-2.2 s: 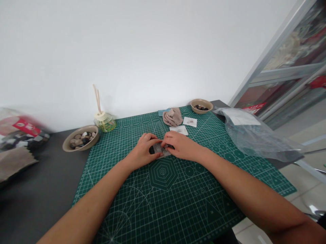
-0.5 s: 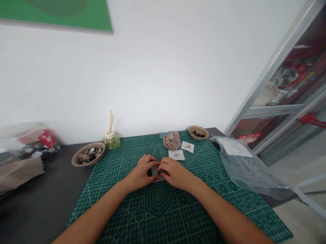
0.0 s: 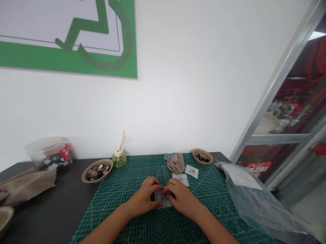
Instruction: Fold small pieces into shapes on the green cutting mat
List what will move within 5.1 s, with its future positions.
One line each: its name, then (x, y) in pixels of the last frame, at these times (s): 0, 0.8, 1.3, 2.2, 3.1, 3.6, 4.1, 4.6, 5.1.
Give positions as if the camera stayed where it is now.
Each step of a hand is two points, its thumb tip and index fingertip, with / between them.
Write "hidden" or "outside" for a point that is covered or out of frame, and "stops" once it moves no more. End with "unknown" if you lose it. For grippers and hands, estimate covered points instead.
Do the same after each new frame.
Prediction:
left hand: (159, 206)/(165, 191) (159, 206)/(162, 197) (159, 207)/(164, 194) stops
right hand: (170, 196)/(164, 196) (167, 199)/(161, 199) (169, 200)/(162, 200) (168, 200)/(163, 201) (168, 198)/(163, 200) (166, 201)/(161, 204) (168, 199)/(164, 202) (167, 200)/(163, 203) (167, 198)/(162, 199)

